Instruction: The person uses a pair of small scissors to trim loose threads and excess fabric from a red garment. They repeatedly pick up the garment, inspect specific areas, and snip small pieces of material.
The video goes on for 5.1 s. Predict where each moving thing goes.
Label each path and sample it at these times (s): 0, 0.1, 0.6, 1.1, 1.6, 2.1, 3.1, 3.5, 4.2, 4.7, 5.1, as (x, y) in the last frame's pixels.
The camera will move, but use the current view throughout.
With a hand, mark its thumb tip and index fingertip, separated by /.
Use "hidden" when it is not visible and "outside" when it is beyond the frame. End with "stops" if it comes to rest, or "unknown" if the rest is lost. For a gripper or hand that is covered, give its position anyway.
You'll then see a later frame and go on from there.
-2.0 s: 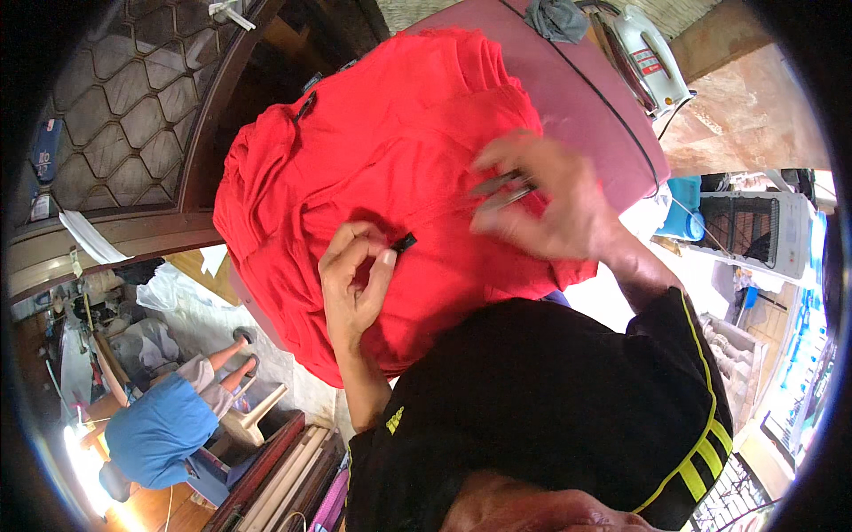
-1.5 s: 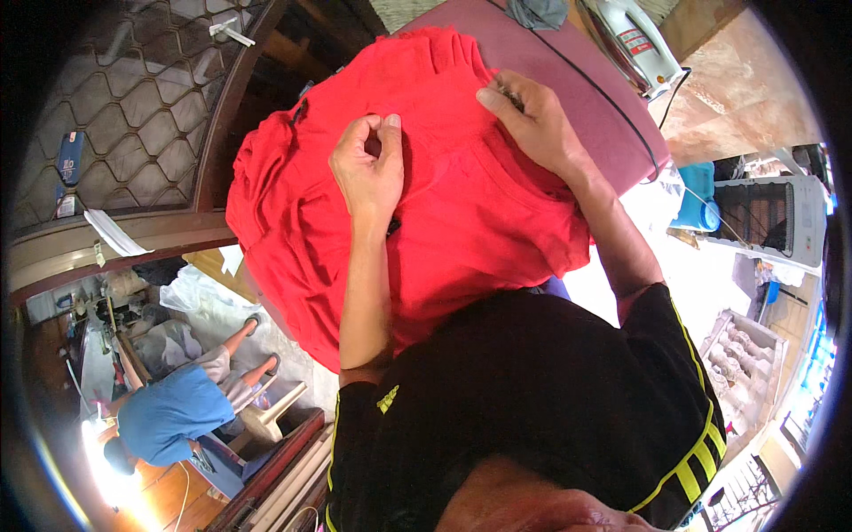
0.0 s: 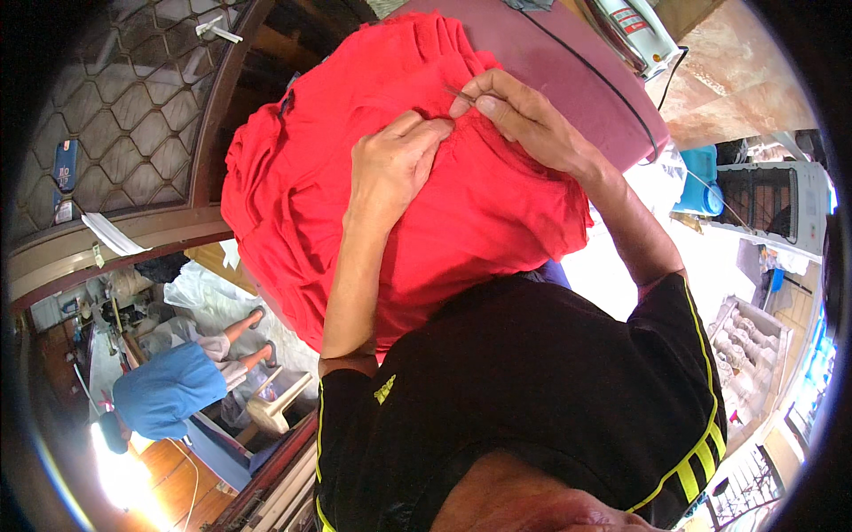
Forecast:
small metal thread snips: (470, 100) (473, 111) (461, 119) (465, 112) (446, 132) (454, 134) (464, 137) (440, 144) (435, 147) (450, 130) (449, 134)
red sleeveless top: (426, 199) (424, 199) (420, 199) (421, 202) (416, 206) (413, 210) (415, 210) (410, 215) stops
left hand: (435, 139)/(442, 131) (431, 140)/(435, 133) (418, 156)/(413, 132) (433, 142)/(433, 133) (417, 133)/(417, 134) (405, 138)/(411, 146) (414, 164)/(414, 159) (414, 157)/(411, 153) (404, 157)/(408, 155) (424, 160)/(420, 149) (413, 209)/(416, 211)
right hand: (483, 104)/(468, 101) (488, 114)/(473, 109) (473, 124)/(465, 116) (480, 117)/(466, 112) (460, 132)/(465, 120) (466, 128)/(464, 121) (471, 143)/(462, 127) (451, 148)/(457, 130) (451, 151)/(452, 135) (461, 135)/(459, 124) (462, 138)/(454, 127)

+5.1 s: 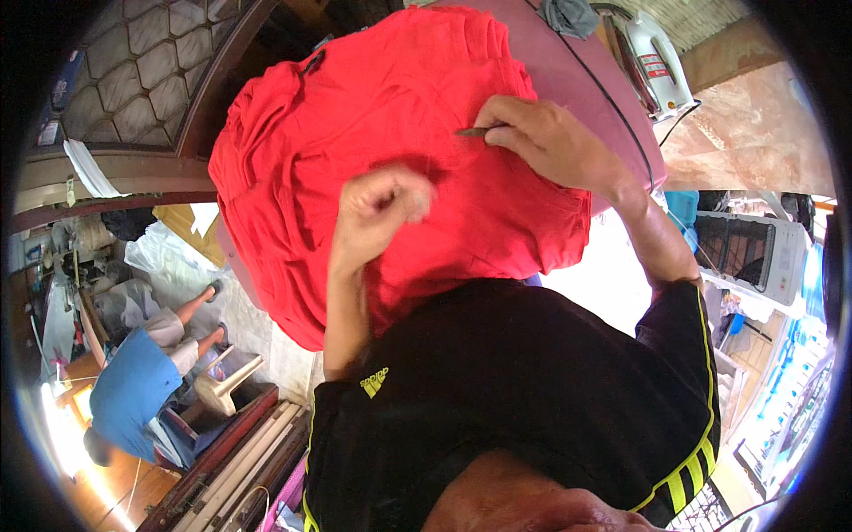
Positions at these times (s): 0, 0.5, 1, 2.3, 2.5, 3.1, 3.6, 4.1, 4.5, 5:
small metal thread snips: (479, 132) (492, 110) (489, 106) (492, 144) (498, 157) (499, 167) (530, 90) (506, 97) (522, 99) (479, 126)
left hand: (427, 199)/(429, 202) (362, 247)/(365, 260) (259, 386)/(268, 393) (426, 82)/(422, 81) (387, 55)/(392, 59) (449, 86)/(438, 80) (197, 189)/(204, 192) (388, 179)/(376, 170) (472, 152)/(456, 131) (444, 120)/(448, 123)
right hand: (492, 139)/(485, 126) (500, 123)/(494, 108) (499, 117)/(495, 104) (491, 130)/(483, 117) (495, 142)/(487, 129) (497, 155)/(482, 145) (485, 100)/(483, 84) (482, 100)/(482, 82) (491, 105)/(488, 89) (469, 122)/(457, 87)

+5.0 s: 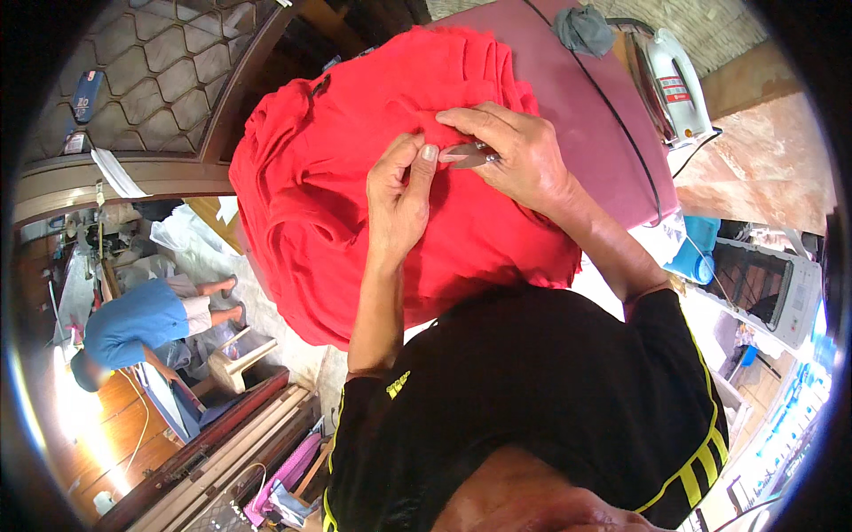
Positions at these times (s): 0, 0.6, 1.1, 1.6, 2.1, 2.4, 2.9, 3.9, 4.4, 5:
small metal thread snips: (470, 156) (500, 91) (477, 101) (510, 87) (489, 91) (486, 97) (454, 103) (445, 109) (511, 96) (455, 73)
left hand: (435, 149)/(442, 151) (450, 150)/(446, 138) (446, 147)/(445, 134) (408, 150)/(411, 129) (443, 142)/(448, 110) (439, 124)/(448, 110) (416, 104)/(423, 110) (421, 105)/(428, 110) (393, 187)/(399, 188) (433, 109)/(401, 95)
right hand: (463, 150)/(448, 118) (467, 108)/(470, 117) (484, 115)/(475, 106) (478, 106)/(476, 82) (471, 101)/(465, 82) (474, 110)/(459, 85) (471, 108)/(459, 101) (458, 110)/(458, 107) (494, 117)/(474, 100) (441, 83)/(445, 83)

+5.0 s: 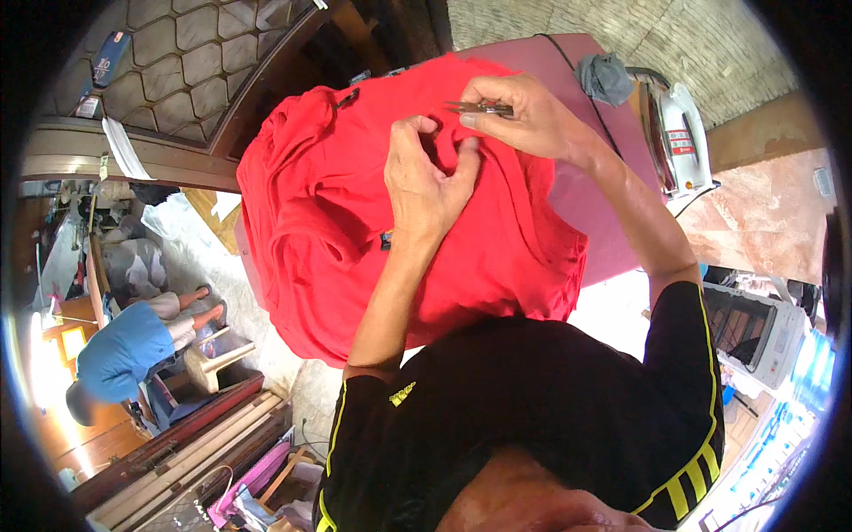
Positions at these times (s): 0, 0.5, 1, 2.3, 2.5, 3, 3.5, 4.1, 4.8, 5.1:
small metal thread snips: (483, 109) (479, 87) (503, 139) (546, 132) (482, 158) (511, 141) (493, 139) (498, 160) (501, 163) (472, 168)
left hand: (457, 141)/(429, 124) (403, 144)/(417, 127) (455, 187)/(468, 163) (451, 194)/(433, 178) (439, 182)/(438, 173) (440, 179)/(448, 168) (440, 176)/(443, 157) (427, 173)/(425, 158) (446, 177)/(443, 177) (443, 177)/(444, 172)
right hand: (469, 117)/(471, 117) (455, 102)/(456, 87) (477, 139)/(477, 123) (504, 152)/(509, 114) (459, 182)/(454, 139) (470, 151)/(475, 147) (462, 147)/(432, 126) (482, 166)/(479, 153) (494, 177)/(493, 154) (483, 177)/(480, 159)

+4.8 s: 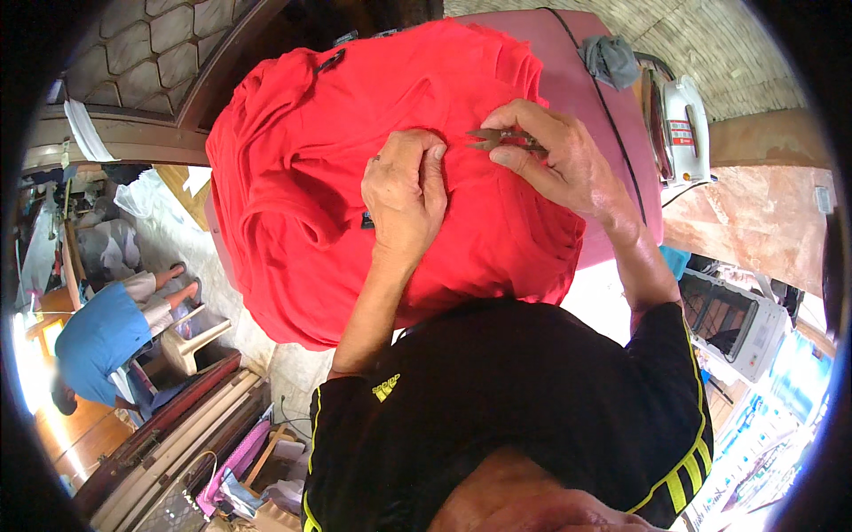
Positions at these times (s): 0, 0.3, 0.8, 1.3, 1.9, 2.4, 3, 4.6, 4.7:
small metal thread snips: (503, 138) (470, 141) (467, 150) (535, 136) (506, 165) (579, 151) (489, 201) (313, 157) (310, 162)
red sleeveless top: (402, 213) (400, 213) (386, 219) (400, 209) (369, 222) (366, 237) (370, 242) (324, 263) (324, 263)
left hand: (438, 150)/(436, 149) (436, 149)/(438, 144) (430, 158)/(430, 150) (438, 158)/(430, 148) (475, 227)/(453, 202) (254, 256)/(246, 255) (287, 281)/(280, 276) (274, 241)/(238, 211) (271, 242)/(238, 215)
right hand: (495, 153)/(496, 128) (481, 152)/(480, 132) (485, 159)/(484, 145) (510, 143)/(512, 111) (495, 168)/(475, 149) (525, 162)/(526, 144) (480, 194)/(470, 181) (304, 195)/(284, 178) (306, 201)/(284, 185)

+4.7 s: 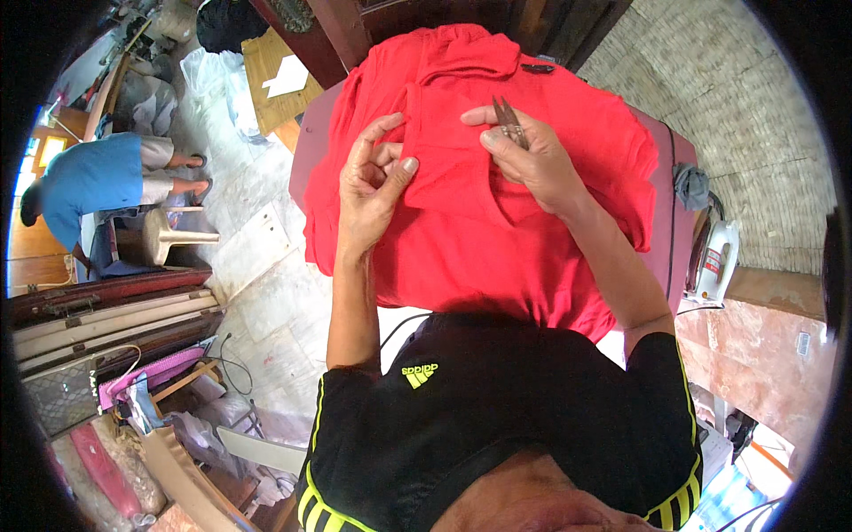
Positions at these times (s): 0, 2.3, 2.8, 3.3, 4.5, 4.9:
small metal thread snips: (510, 125) (539, 132) hidden hidden (615, 194) (646, 219)
red sleeveless top: (466, 207) (474, 188) (474, 188) (474, 188) (474, 204) (481, 215)
right hand: (486, 149)/(469, 126) (524, 134)/(524, 105) unknown

